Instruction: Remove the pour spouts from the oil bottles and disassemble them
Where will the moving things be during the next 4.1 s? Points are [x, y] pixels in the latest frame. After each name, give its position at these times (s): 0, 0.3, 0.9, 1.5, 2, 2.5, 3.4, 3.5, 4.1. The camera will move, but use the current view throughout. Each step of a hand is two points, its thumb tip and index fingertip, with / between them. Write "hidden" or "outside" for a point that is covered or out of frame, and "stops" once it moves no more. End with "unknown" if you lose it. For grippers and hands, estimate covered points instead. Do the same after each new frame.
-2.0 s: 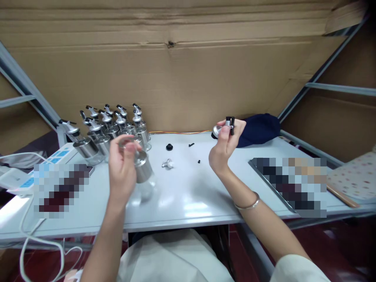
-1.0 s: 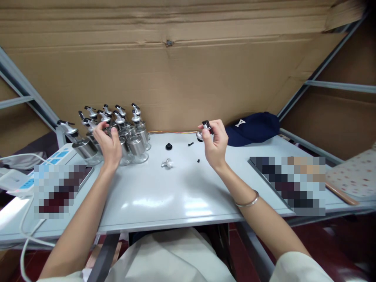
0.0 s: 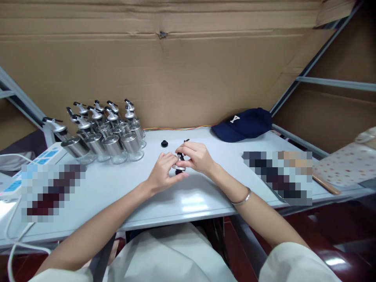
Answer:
silver pour spout body: [180, 165] [181, 168] [183, 169] [189, 177] [190, 178] [188, 176] [185, 172] [185, 172] [182, 166]
black spout lever: [180, 156] [183, 157] [190, 144] [196, 133] [189, 146] stops
small black spout tip cap: hidden hidden hidden [193, 167] [194, 168] [192, 165] [189, 162] [188, 162] [185, 157]
black rubber spout stopper: [179, 171] [180, 173] [183, 173] [186, 181] [186, 181] [185, 179] [182, 175] [182, 175] [179, 170]
left hand: [187, 171]/[177, 172] [189, 171]/[180, 173] [191, 173]/[184, 175] [191, 185]/[188, 178] [192, 186]/[189, 178] [190, 184]/[188, 176] [187, 180]/[185, 172] [187, 179]/[185, 172] [184, 174]/[182, 167]
right hand: [177, 166]/[175, 154] [180, 165]/[180, 158] [184, 158]/[187, 163] [189, 133]/[190, 141] [191, 145]/[189, 146] [194, 143]/[190, 144] [192, 145]/[189, 146] [192, 145]/[190, 146] [194, 142]/[191, 143]

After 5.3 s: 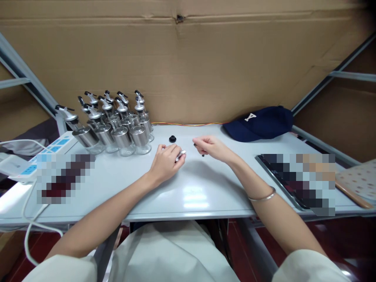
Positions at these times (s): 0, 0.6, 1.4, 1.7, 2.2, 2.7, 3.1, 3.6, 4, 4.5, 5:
silver pour spout body: [180, 155] [181, 158] [182, 160] [181, 160] [183, 154] [188, 153] [185, 147] [180, 149] [182, 148] [186, 150] [190, 135]
small black spout tip cap: [194, 144] [209, 149] [205, 154] hidden hidden hidden hidden hidden hidden hidden hidden
black rubber spout stopper: [177, 159] [178, 162] [179, 163] [179, 160] [180, 156] [183, 154] [180, 148] [176, 149] [178, 148] [181, 150] [167, 133]
left hand: [183, 155]/[180, 159] [185, 158]/[183, 161] [185, 159]/[184, 159] [187, 162]/[182, 155] [188, 161]/[182, 148] [183, 157]/[187, 152] [180, 151]/[181, 148] [182, 139]/[174, 145] [183, 140]/[174, 142] [179, 147]/[176, 142] [168, 127]/[167, 124]
right hand: [191, 141]/[203, 150] [211, 147]/[209, 148] [209, 156]/[204, 155] [194, 155]/[198, 156] [188, 154]/[197, 161] [189, 150]/[193, 159] [187, 145]/[189, 154] [183, 152]/[184, 152] [186, 148]/[188, 154] [186, 144]/[192, 156] [190, 140]/[191, 142]

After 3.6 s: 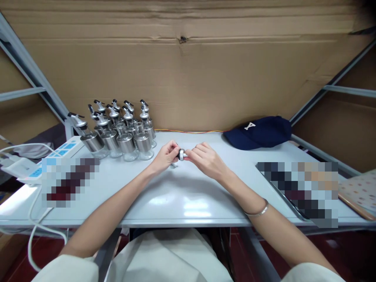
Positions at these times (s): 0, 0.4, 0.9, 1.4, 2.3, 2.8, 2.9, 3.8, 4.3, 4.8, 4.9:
silver pour spout body: [182, 155] [184, 154] [188, 157] [191, 142] [192, 145] [183, 148] [181, 144] [180, 166] [180, 169] [177, 162] [177, 162]
black rubber spout stopper: [179, 155] [181, 154] [184, 156] [170, 140] [170, 146] stops
left hand: [184, 146]/[176, 151] [185, 147]/[176, 148] [182, 154]/[179, 149] [171, 135]/[170, 131] [168, 146]/[170, 146] [169, 152]/[173, 151] [172, 161]/[174, 155] [174, 166]/[175, 159] [175, 160]/[176, 159] [183, 174]/[183, 159] [181, 172]/[182, 159]
right hand: [185, 158]/[186, 159] [188, 154]/[189, 161] [189, 151]/[194, 162] [192, 147]/[192, 149] [197, 146]/[191, 146] [189, 149]/[184, 148] [186, 148]/[183, 146] [182, 167]/[183, 163] [183, 166]/[182, 165] [182, 165]/[179, 160] [183, 163]/[180, 159]

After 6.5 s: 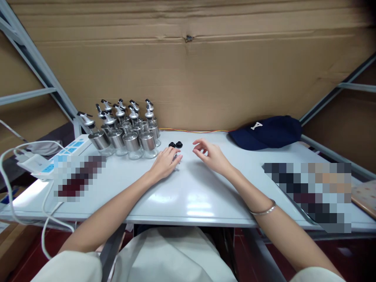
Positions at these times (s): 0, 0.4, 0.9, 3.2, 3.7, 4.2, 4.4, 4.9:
glass oil bottle with steel sleeve: [117, 139] [117, 139] [118, 142] [204, 187] [203, 187] [203, 187] [202, 189] [195, 205]
silver pour spout body: [110, 119] [110, 119] [109, 119] [213, 164] [214, 162] [214, 161] [215, 162] [213, 169]
black spout lever: [105, 113] [105, 113] [104, 113] [215, 153] [217, 151] [218, 149] [220, 152] [223, 153]
left hand: [181, 156]/[181, 154] [179, 150]/[180, 144] [114, 124]/[100, 114] unknown
right hand: [195, 150]/[193, 146] [196, 149]/[194, 146] [197, 147]/[195, 143] [210, 168]/[207, 162] [211, 165]/[209, 158] [212, 164]/[209, 158] [211, 165]/[208, 159] [224, 173]/[205, 163]

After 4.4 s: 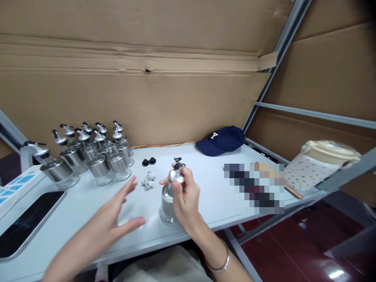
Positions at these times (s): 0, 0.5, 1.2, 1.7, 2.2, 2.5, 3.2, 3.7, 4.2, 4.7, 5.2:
glass oil bottle with steel sleeve: [169, 204] [163, 223] [165, 218] [165, 217] [166, 213] [143, 207] [78, 175] [79, 170] stops
silver pour spout body: [176, 175] [172, 183] [166, 183] [165, 191] [198, 155] [188, 171] [175, 168] [165, 155] [161, 169] [159, 176] [157, 177]
black spout lever: [177, 166] [176, 168] [169, 166] [166, 181] [205, 146] [191, 165] [183, 162] [174, 145] [165, 166] [163, 171] [158, 169]
left hand: [140, 211]/[131, 177] [167, 222]/[158, 179] [169, 227]/[171, 203] [168, 224]/[171, 203] [168, 223]/[170, 203] [143, 211]/[145, 191] [80, 166]/[71, 159] [83, 165]/[72, 156] [160, 170]/[164, 161] [158, 176]/[162, 169] [153, 174]/[155, 173]
right hand: [171, 180]/[170, 174] [177, 186]/[166, 179] [176, 183]/[157, 179] [166, 202]/[155, 184] [209, 151]/[195, 151] [191, 168]/[186, 167] [178, 167]/[175, 162] [167, 152]/[163, 148] [161, 174]/[155, 170] [161, 180]/[155, 180] [156, 182]/[152, 174]

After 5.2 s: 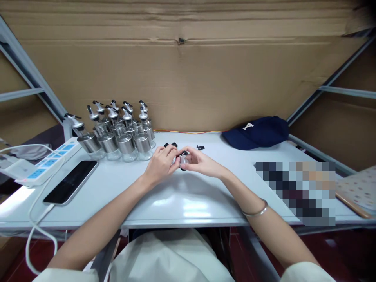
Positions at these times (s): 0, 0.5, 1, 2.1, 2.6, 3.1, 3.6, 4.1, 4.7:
silver pour spout body: [182, 161] [178, 159] [181, 165] [177, 161] [178, 162] [179, 163] [175, 157] [176, 158] [181, 161]
black spout lever: [184, 154] [184, 154] [188, 161] [201, 149] stops
small black spout tip cap: hidden hidden hidden [185, 155] [185, 157] [186, 157] [200, 145] [209, 160] hidden
left hand: [177, 158]/[179, 157] [184, 164]/[181, 155] [185, 167]/[181, 165] [181, 165]/[177, 160] [183, 167]/[178, 163] [185, 168]/[179, 163] [180, 161]/[175, 156] [180, 162]/[176, 157] [187, 171]/[182, 157]
right hand: [181, 166]/[177, 158] [183, 159]/[180, 156] [187, 152]/[186, 162] [209, 151]/[200, 151] [186, 157]/[185, 158] [186, 156]/[192, 162] [202, 144]/[201, 148] [212, 160]/[208, 161] [185, 164]/[188, 167]

